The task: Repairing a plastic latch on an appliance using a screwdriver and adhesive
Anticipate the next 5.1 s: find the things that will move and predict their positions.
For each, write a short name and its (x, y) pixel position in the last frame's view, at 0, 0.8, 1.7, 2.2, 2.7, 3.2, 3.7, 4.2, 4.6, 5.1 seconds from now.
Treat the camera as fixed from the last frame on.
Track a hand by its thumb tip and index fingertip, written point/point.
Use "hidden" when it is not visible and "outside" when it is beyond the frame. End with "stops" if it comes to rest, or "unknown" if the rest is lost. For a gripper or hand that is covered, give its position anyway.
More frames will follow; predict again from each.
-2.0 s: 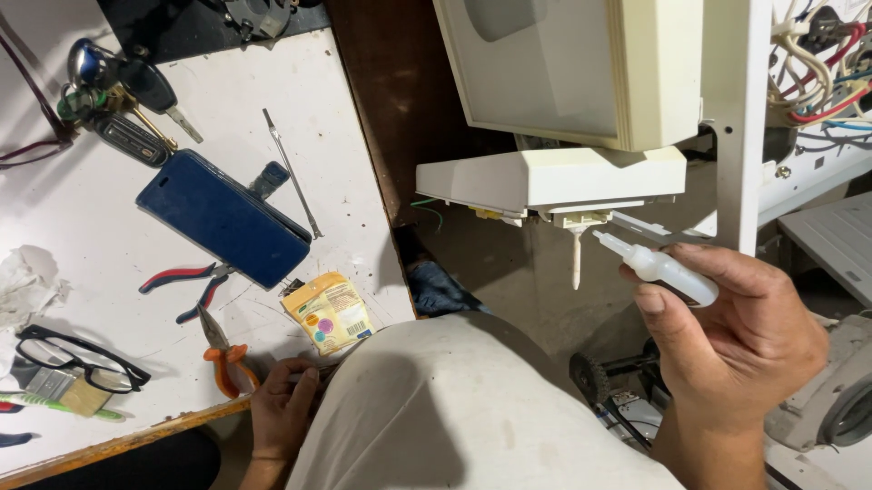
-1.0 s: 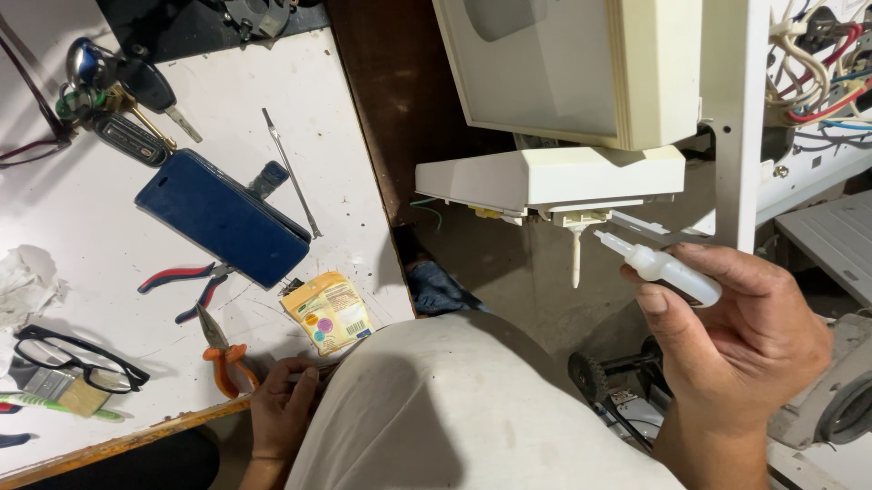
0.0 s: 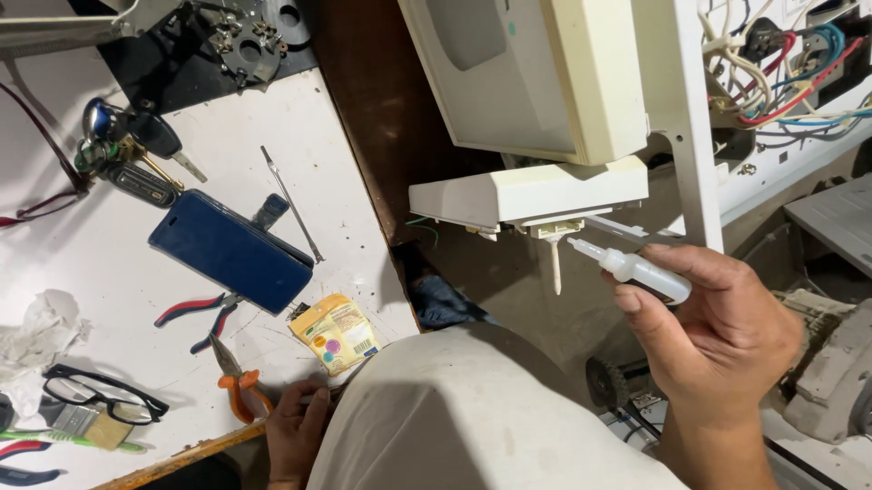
small translucent glue bottle: (642, 274) (654, 267) (660, 273) (659, 275) (660, 274) (658, 275) (661, 273) (663, 273) (662, 272) (656, 271)
right hand: (621, 286)/(665, 250) (630, 278)/(669, 241) (634, 281)/(679, 243) (634, 279)/(683, 242) (635, 279)/(683, 241) (634, 278)/(680, 241) stops

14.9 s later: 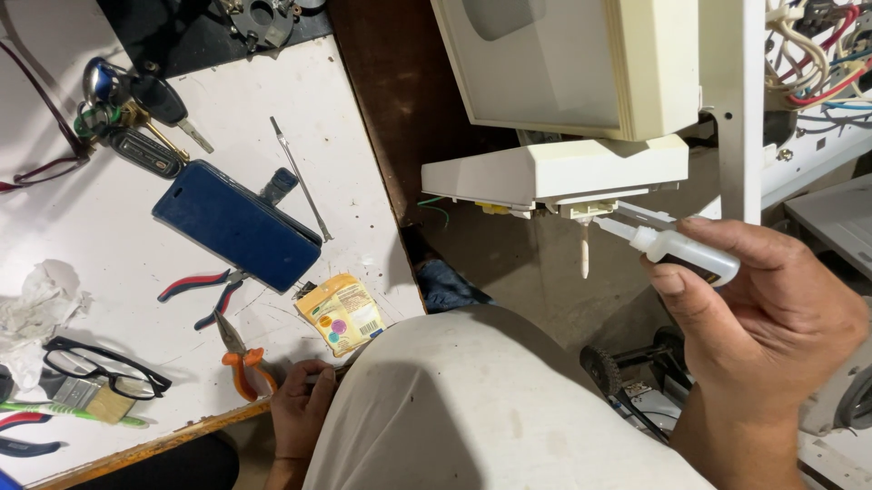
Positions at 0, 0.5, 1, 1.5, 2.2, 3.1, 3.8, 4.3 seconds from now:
small translucent glue bottle: (684, 256) (683, 255) (670, 254) (705, 254) (563, 343) (493, 386) (359, 426) (289, 394)
small white glue cap: hidden hidden hidden hidden (327, 388) (419, 404) (330, 446) (266, 412)
left hand: (328, 371)/(330, 371) (328, 372)/(330, 371) (327, 370)/(330, 371) (327, 371)/(329, 371) (340, 380)/(341, 377) (431, 410)/(434, 382) (347, 464)/(315, 429) (278, 416)/(259, 399)
right hand: (655, 258)/(704, 220) (656, 258)/(706, 219) (641, 259)/(686, 221) (688, 266)/(724, 223) (576, 357)/(556, 332) (501, 401)/(485, 369) (371, 424)/(356, 404) (303, 359)/(300, 341)

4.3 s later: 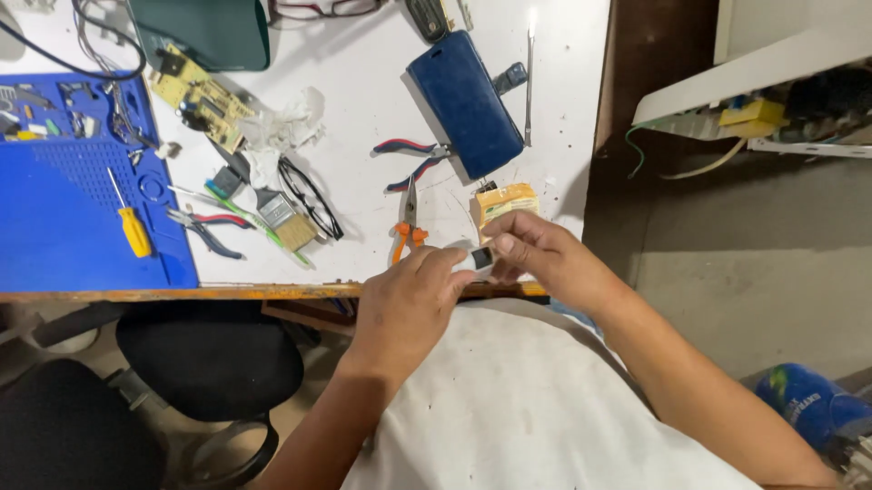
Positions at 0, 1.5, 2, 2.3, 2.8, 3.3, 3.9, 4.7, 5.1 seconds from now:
small translucent glue bottle: (476, 260) (370, 107) stops
small white glue cap: (456, 265) (358, 106) stops
thin metal flat-tipped screwdriver: (529, 82) (636, 187) (641, 194) (589, 219) (594, 223) (590, 216) (663, 239) outside outside
left hand: (470, 270)/(457, 249) (436, 263)/(413, 240) (436, 258)/(417, 239) (449, 262)/(437, 244) (450, 264)/(439, 247) (449, 266)/(439, 247) (483, 248)/(474, 230) outside outside
right hand: (500, 232)/(488, 225) (615, 184)/(617, 186) (613, 197)/(615, 196) (596, 238)/(590, 225) (600, 233)/(593, 224) (596, 228)/(592, 218) (672, 251)/(663, 241) outside outside

